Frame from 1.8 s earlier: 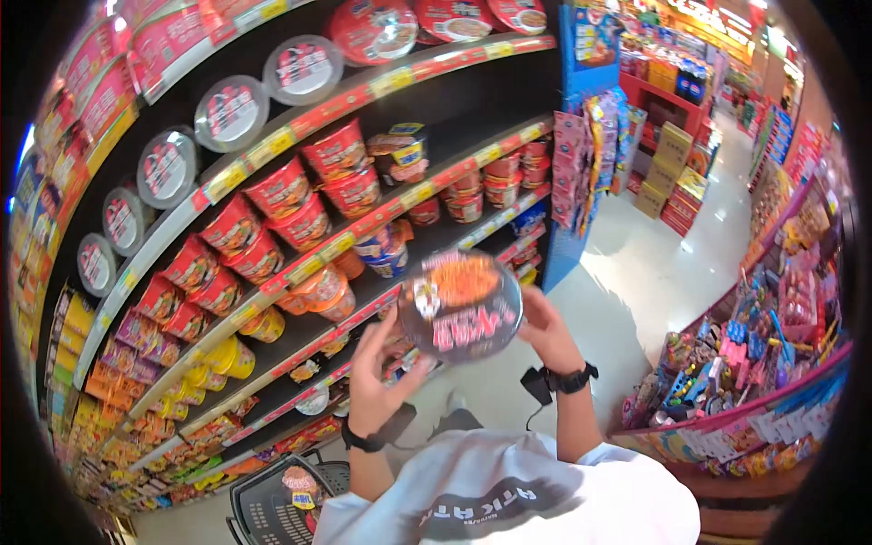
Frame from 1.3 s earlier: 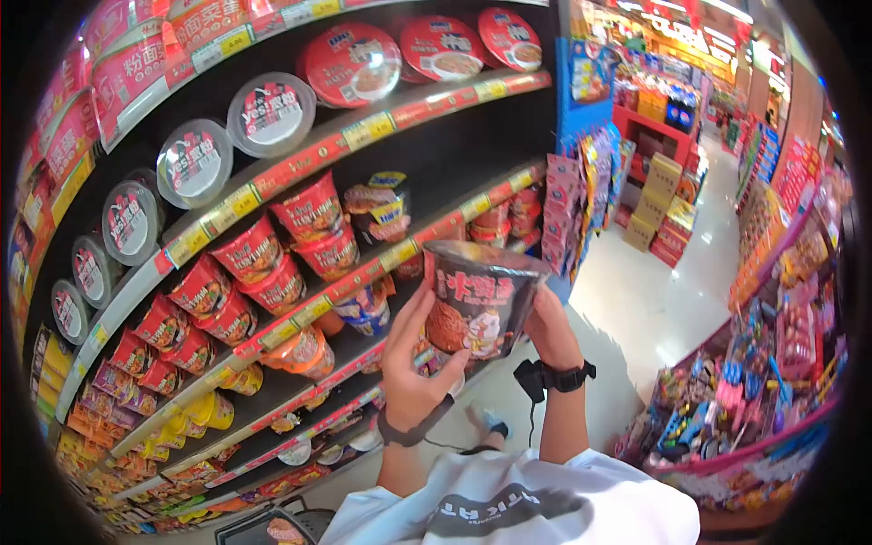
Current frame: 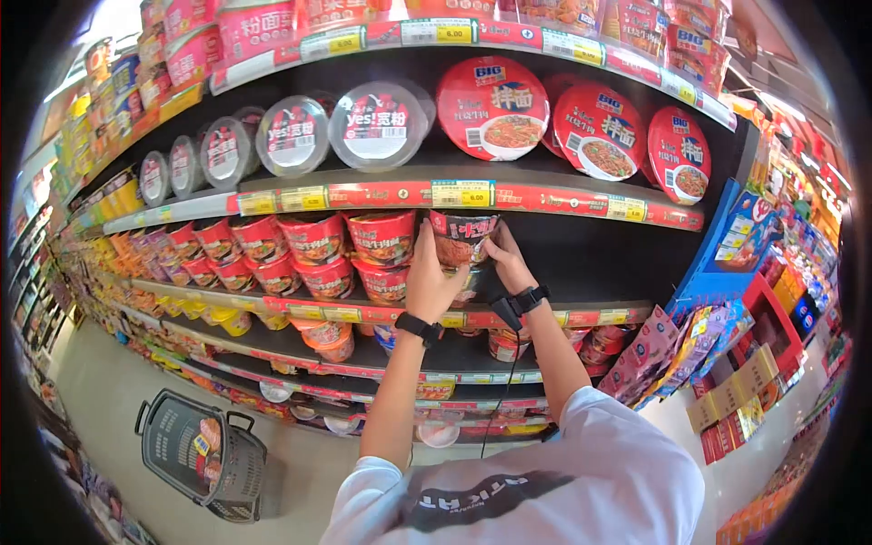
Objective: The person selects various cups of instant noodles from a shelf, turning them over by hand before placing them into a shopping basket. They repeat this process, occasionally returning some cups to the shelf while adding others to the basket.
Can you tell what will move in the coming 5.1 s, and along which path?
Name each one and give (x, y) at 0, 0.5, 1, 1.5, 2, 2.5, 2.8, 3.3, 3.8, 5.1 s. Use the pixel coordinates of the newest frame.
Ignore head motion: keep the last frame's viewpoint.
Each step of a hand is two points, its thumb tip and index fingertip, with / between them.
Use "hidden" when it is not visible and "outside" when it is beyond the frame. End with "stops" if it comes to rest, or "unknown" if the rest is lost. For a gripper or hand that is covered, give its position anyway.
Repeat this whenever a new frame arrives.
black noodle cup with yellow label: (207, 439) (207, 439) (207, 439) (207, 439) (207, 439) (207, 439) (212, 438) (201, 444) (202, 496) (486, 454)
left hand: (464, 265)/(426, 220) (411, 472)/(407, 456) (416, 535)/(411, 526) outside/(272, 542) (230, 543)/(231, 538) (197, 460)/(197, 452) (205, 440)/(199, 433) (191, 453)/(184, 445) (190, 506)/(184, 494) (449, 446)/(451, 427)
right hand: (488, 240)/(487, 215) (497, 413)/(492, 402) outside (386, 506)/(394, 506) (265, 514)/(272, 514) (212, 457)/(217, 458) (200, 455)/(207, 455) (201, 455)/(208, 448) (210, 498)/(220, 496) (520, 470)/(527, 430)

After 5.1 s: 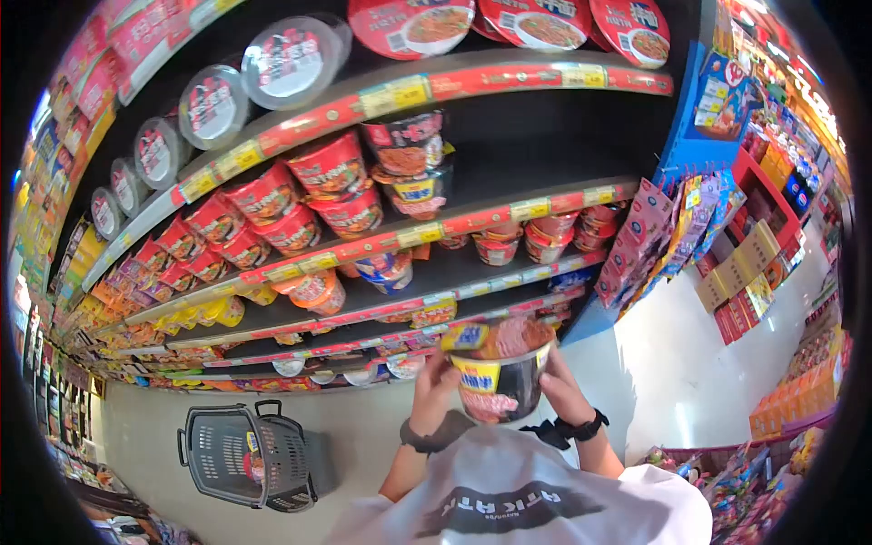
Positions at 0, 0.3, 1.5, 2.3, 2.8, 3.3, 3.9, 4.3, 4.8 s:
black noodle cup with yellow label: (499, 368) (526, 318) (494, 158) (497, 166) stops
left hand: (456, 368)/(454, 347) (486, 307)/(477, 296) (502, 198)/(463, 161) (473, 428)/(464, 418) (415, 443)/(409, 429) (303, 529)/(300, 524) (245, 499)/(244, 492) (257, 473)/(260, 474) (263, 476)/(262, 481)
right hand: (537, 379)/(536, 333) (564, 324)/(569, 286) (508, 186)/(513, 144) (532, 411)/(539, 399) (461, 396)/(461, 382) (332, 497)/(333, 484) (262, 493)/(265, 489) (238, 473)/(248, 472) (248, 470)/(257, 471)

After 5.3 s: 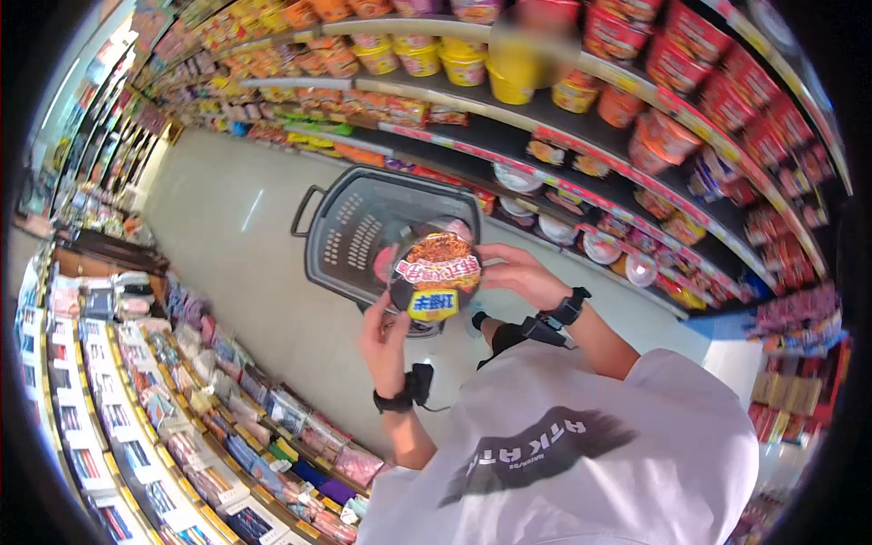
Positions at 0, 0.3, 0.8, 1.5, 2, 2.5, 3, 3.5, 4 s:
black noodle cup with yellow label: (436, 275) (537, 337) (654, 363) (772, 388) (801, 355) (840, 260) (830, 226) stops
left hand: (407, 317)/(389, 293) (509, 391)/(476, 334) (613, 363)/(627, 335) (774, 403)/(775, 365) (798, 369)/(810, 331) (837, 279)/(841, 241) (826, 249)/(826, 211) (824, 254)/(828, 222) (814, 278)/(819, 258)
right hand: (490, 269)/(474, 250) (595, 329)/(578, 304) (700, 376)/(696, 324) (777, 406)/(777, 385) (796, 379)/(798, 370) (835, 285)/(842, 278) (825, 244)/(836, 241) (825, 246)/(837, 245) (823, 264)/(832, 259)

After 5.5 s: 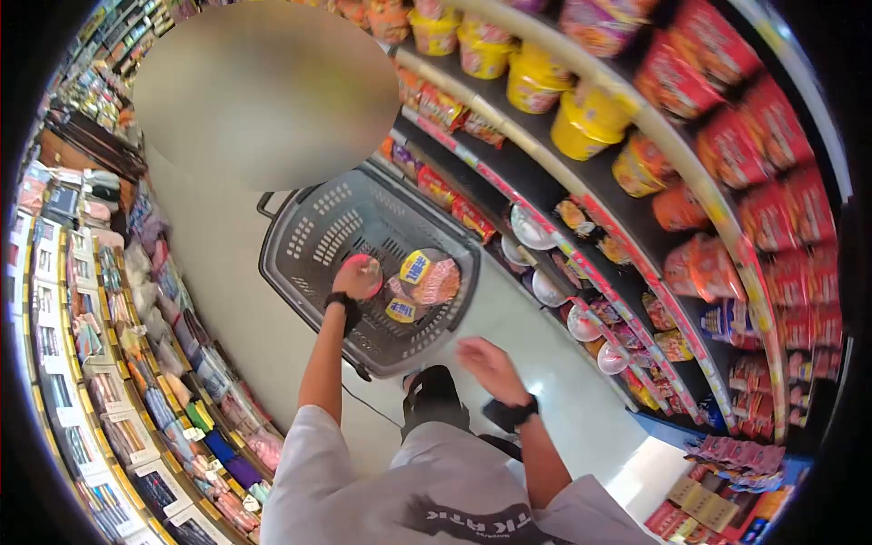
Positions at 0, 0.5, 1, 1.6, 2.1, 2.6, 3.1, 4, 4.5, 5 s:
black noodle cup with yellow label: (804, 408) (804, 408) (804, 408) (804, 408) (804, 408) (804, 408) (805, 408) (807, 419) (805, 426) (805, 426)
red noodle cup: (361, 274) (365, 284) (384, 252) (659, 454) (721, 482) (776, 424) (792, 448) (788, 450) (783, 456) (777, 438)
left hand: (377, 270)/(373, 267) (354, 274)/(352, 276) (392, 270)/(365, 240) (668, 453)/(673, 447) (733, 474)/(739, 463) (753, 450)/(779, 403) (781, 467)/(799, 427) (780, 459)/(799, 427) (775, 461)/(794, 434) (769, 458)/(782, 417)
right hand: (463, 362)/(459, 346) (385, 333)/(386, 330) (454, 362)/(450, 363) (636, 475)/(627, 458) (708, 496)/(703, 500) (776, 447)/(772, 443) (807, 421)/(811, 415) (805, 439)/(804, 430) (791, 463)/(793, 450) (801, 434)/(800, 419)

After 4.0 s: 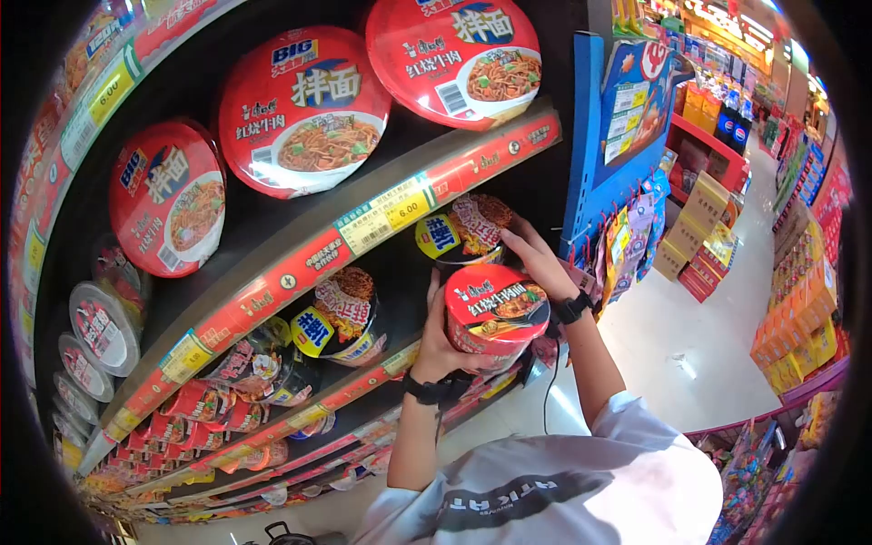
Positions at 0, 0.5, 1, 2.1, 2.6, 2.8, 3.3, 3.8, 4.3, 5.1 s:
black and pink noodle cup: (252, 365) (252, 365) (252, 365) (252, 365) (252, 365) (252, 365) (247, 367) (289, 341) (305, 324) (305, 324)
black noodle cup with yellow label: (287, 381) (287, 381) (287, 381) (287, 381) (287, 381) (287, 381) (288, 378) (319, 359) (336, 349) (336, 349)
black noodle cup with yellow label: (341, 317) (341, 317) (341, 317) (408, 271) (399, 285) stops
black noodle cup with yellow label: (465, 232) (486, 228) stops
red noodle cup: (495, 317) (515, 318) (394, 426) (425, 365) (369, 427) (351, 442) (286, 440) (336, 421) (332, 418) (264, 388)
left hand: (491, 363)/(459, 279) (506, 358)/(483, 277) (388, 479)/(372, 401) (394, 409)/(388, 329) (350, 479)/(335, 409) (335, 489)/(318, 427) (275, 472)/(261, 420) (307, 464)/(304, 398) (307, 457)/(306, 400) (276, 428)/(251, 401)
right hand: (503, 232)/(507, 211) (543, 284)/(531, 255) (408, 347)/(399, 331) (447, 276)/(445, 293) (446, 271)/(443, 288) (445, 275)/(448, 296) (296, 387)/(300, 341) (334, 372)/(344, 317) (367, 375)/(367, 342) (295, 427)/(289, 377)

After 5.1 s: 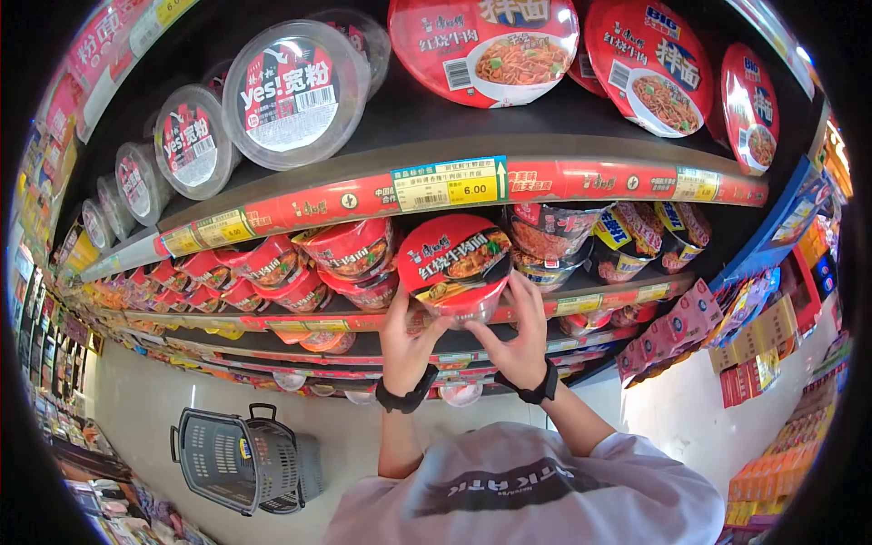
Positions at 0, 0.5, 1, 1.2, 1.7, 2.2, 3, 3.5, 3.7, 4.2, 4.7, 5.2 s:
red noodle cup: (455, 268) (450, 254) stops
left hand: (453, 318)/(422, 276) (446, 294)/(410, 259) (457, 300)/(408, 262) (459, 328)/(434, 297) (618, 309)/(605, 258) (637, 270)/(625, 233) (556, 291)/(544, 288) (483, 289)/(457, 253) (472, 274)/(456, 248) (459, 271)/(457, 256) (404, 315)/(387, 300) (314, 287)/(242, 282)
right hand: (472, 325)/(510, 269) (464, 301)/(494, 264) (545, 289)/(568, 271) (608, 287)/(625, 272) (675, 247)/(684, 230) (683, 245)/(690, 225) (598, 267)/(597, 246) (589, 258)/(590, 247) (591, 258)/(592, 248) (593, 258)/(594, 247) (561, 308)/(563, 299) (359, 314)/(400, 263)

